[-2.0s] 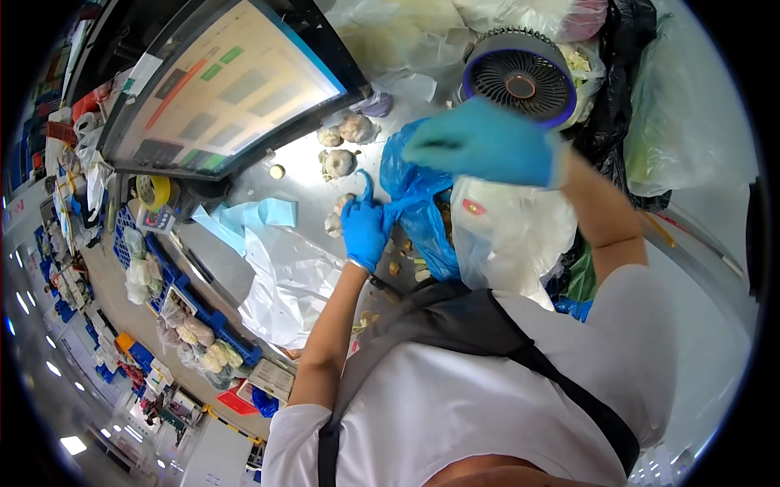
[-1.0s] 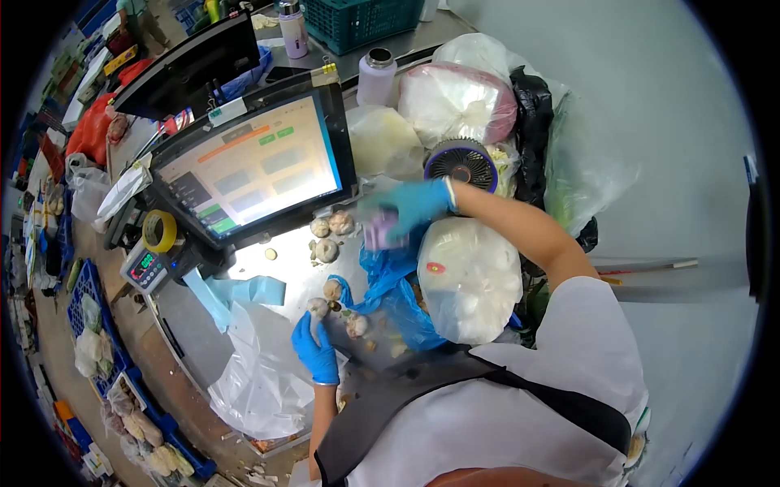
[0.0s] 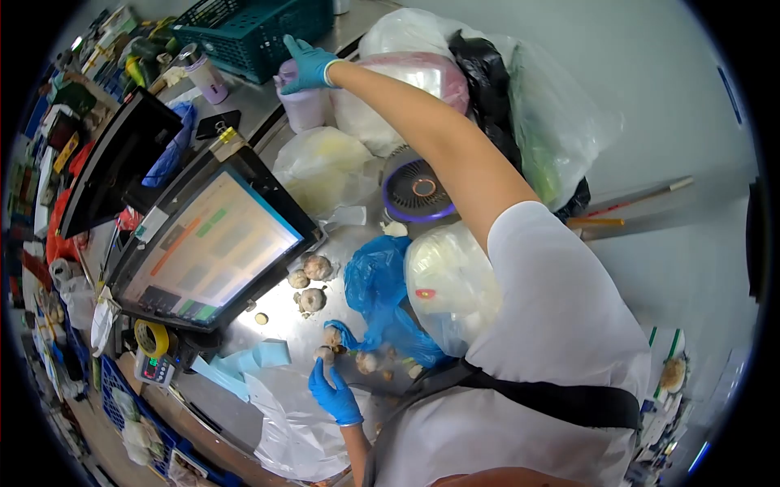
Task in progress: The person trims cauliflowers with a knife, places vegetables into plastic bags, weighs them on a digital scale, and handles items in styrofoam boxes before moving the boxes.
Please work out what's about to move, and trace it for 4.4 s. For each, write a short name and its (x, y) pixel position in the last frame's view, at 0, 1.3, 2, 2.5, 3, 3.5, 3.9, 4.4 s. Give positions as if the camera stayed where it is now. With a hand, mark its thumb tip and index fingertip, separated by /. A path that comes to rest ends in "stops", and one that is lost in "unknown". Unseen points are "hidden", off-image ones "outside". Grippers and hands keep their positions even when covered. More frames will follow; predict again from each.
black plastic bag: (485, 91) (485, 91) (485, 91) (513, 153) (505, 157) (507, 163) stops
large white plastic bag: (408, 30) (408, 30) (408, 30) (408, 30) (408, 30) (415, 55) (443, 56) (446, 61)
left hand: (333, 371)/(321, 363) (400, 386)/(392, 381) (411, 366)/(397, 368) (527, 184)/(519, 175) (480, 60)/(467, 50) (468, 76)/(453, 64) (497, 76)/(491, 68) (506, 136)/(506, 120)
right hand: (284, 93)/(288, 44) (593, 413)/(595, 402) (600, 182)/(594, 158) (497, 75)/(483, 53) (530, 190)/(507, 192) (471, 53)/(461, 35) (480, 10)/(477, 10) (463, 64)/(464, 65)

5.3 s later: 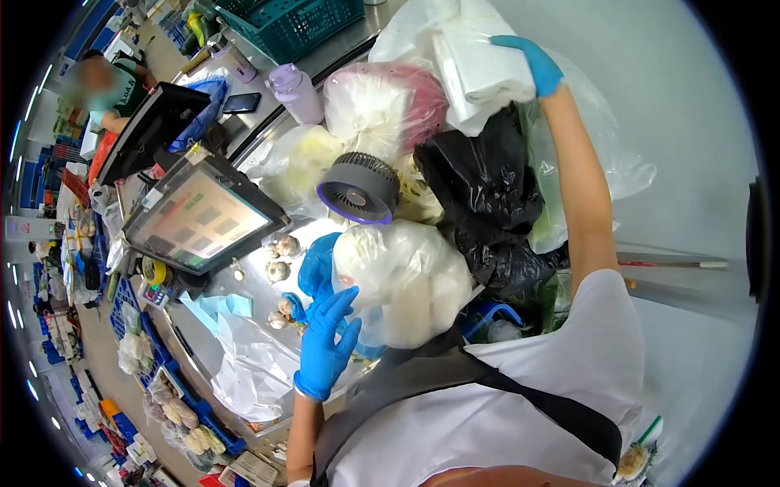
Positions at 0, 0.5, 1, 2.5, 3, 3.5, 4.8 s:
stack of folded white bags: (484, 71) (308, 345) (291, 438) (351, 462) (350, 432) (364, 408) (329, 393)
left hand: (357, 325)/(354, 293) (308, 394)/(307, 354) (290, 446)/(287, 421) (336, 462)/(338, 449) (330, 421)/(329, 411) (314, 393)/(315, 381) (330, 428)/(333, 420)
right hand: (497, 43)/(481, 46) (336, 398)/(348, 366) (324, 422)/(323, 416) (371, 464)/(371, 449) (377, 435)/(371, 431) (349, 408)/(348, 403) (294, 388)/(293, 384)

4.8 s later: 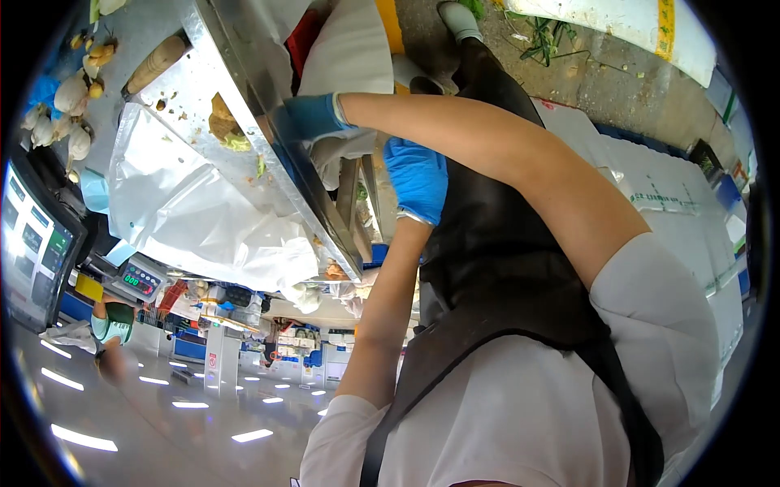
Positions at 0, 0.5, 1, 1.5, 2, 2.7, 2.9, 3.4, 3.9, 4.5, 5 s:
stack of folded white bags: (347, 79) (377, 102) (370, 97) (320, 90) (357, 77) (344, 88) stops
clear plastic bag: (201, 207) (201, 207) (201, 207) (201, 207) (201, 207) (201, 207) (201, 207) (207, 297) (283, 295) (253, 300) (199, 312)
left hand: (436, 145)/(423, 123) (347, 191)/(329, 188) (348, 186)/(325, 183) (406, 212)/(376, 191) (420, 210)/(404, 185) (301, 287)/(305, 276) (291, 264)/(297, 257) (288, 357)/(285, 349) (312, 315)/(310, 315) (286, 380)/(270, 378) (297, 361)/(278, 365)
right hand: (290, 149)/(286, 143) (299, 150)/(309, 142) (293, 150)/(305, 145) (300, 186)/(298, 179) (305, 172)/(301, 169) (471, 111)/(473, 99) (450, 116)/(445, 102) (301, 396)/(298, 381) (235, 410)/(225, 404) (144, 331)/(138, 321) (168, 342)/(150, 346)

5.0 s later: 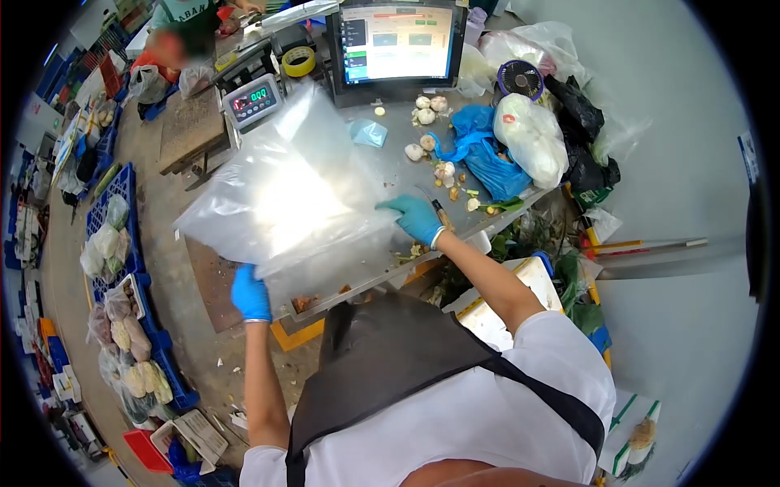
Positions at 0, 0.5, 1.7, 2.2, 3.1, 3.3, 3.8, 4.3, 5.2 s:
clear plastic bag: (290, 192) (316, 232) stops
curved knife with wooden handle: (441, 215) (436, 203) (310, 399) (337, 407) (340, 405) (348, 408) (353, 404) (333, 411) (270, 420)
cauliflower in white foam net: hidden hidden hidden hidden (296, 477) (296, 476) (294, 472) outside (268, 459)
crumpled packing paper: hidden hidden outside (320, 484) (331, 478) (339, 469) stops
left hand: (254, 281)/(246, 262) (309, 300)/(267, 289) outside (336, 476)/(337, 477) (308, 477)/(308, 474) (286, 465)/(281, 466) (301, 474)/(296, 474) outside (267, 482)/(266, 470)
right hand: (397, 219)/(382, 196) (436, 223)/(444, 211) (317, 424)/(311, 420) (341, 430)/(339, 424) (340, 426)/(339, 417) (348, 429)/(346, 419) (353, 425)/(348, 414) (335, 432)/(333, 424) (258, 439)/(265, 437)

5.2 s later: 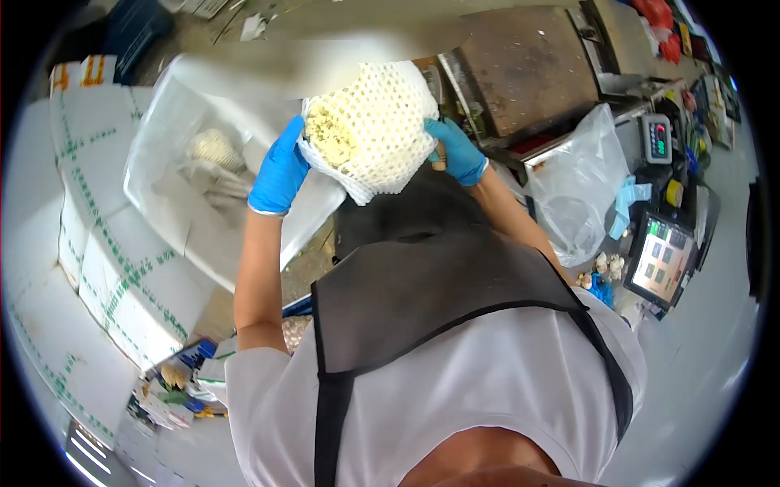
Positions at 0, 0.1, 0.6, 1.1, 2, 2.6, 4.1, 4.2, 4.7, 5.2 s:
curved knife with wooden handle: (439, 134) (473, 108) hidden hidden (390, 118) (384, 64) (500, 107) (484, 117) (470, 158) (486, 145)
cauliflower in white foam net: (369, 128) (407, 103) (530, 59) (533, 64) stops
cauliflower in white foam net: (214, 150) (214, 150) (214, 150) (214, 150) (222, 171) (250, 118) (417, 135) (418, 136) (421, 158) (397, 173)
left hand: (297, 120)/(317, 113) (334, 104)/(344, 102) (317, 155)/(310, 149) (239, 176)/(240, 177) (204, 186)/(199, 179) (208, 157)/(207, 133) (446, 75)/(443, 65) (449, 76)/(445, 66) (450, 105)/(452, 88) (395, 114)/(395, 112)
right hand: (424, 121)/(416, 127) (458, 107)/(451, 112) (540, 71)/(528, 60) (541, 87)/(533, 86) (383, 118)/(385, 121) (366, 89)/(371, 48) (530, 125)/(513, 122) (511, 133)/(498, 134) (489, 165)/(483, 162) (496, 168)/(493, 149)

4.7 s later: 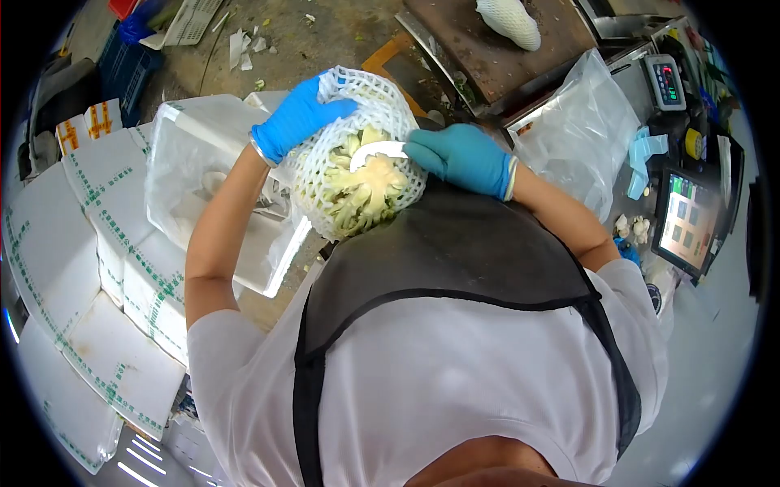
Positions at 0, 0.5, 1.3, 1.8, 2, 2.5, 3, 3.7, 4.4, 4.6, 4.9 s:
curved knife with wooden handle: (390, 150) (403, 133) (353, 165) (397, 153) (380, 139) (471, 98) (489, 90) (515, 80) (540, 93) (543, 89) (526, 70)
cauliflower in white foam net: (358, 156) (350, 173) (345, 183) (352, 173) (354, 167) (344, 135) (332, 99) (419, 66) (526, 55) (528, 48) (504, 42)
left hand: (356, 105)/(363, 84) (321, 123)/(328, 118) (318, 136)/(319, 123) (323, 128)/(325, 114) (327, 119)/(330, 105) (298, 106)/(302, 81) (297, 97)/(290, 74) (399, 29)/(422, 30) (499, 49)/(490, 14) (501, 43)/(491, 9) (460, 36)/(448, 10)
right hand: (409, 153)/(410, 149) (421, 153)/(410, 135) (403, 157)/(392, 148) (422, 154)/(412, 142) (414, 147)/(404, 134) (468, 105)/(458, 111) (399, 127)/(371, 86) (485, 111)/(522, 62) (526, 82)/(526, 80) (529, 78)/(526, 77) (510, 59)/(507, 61)

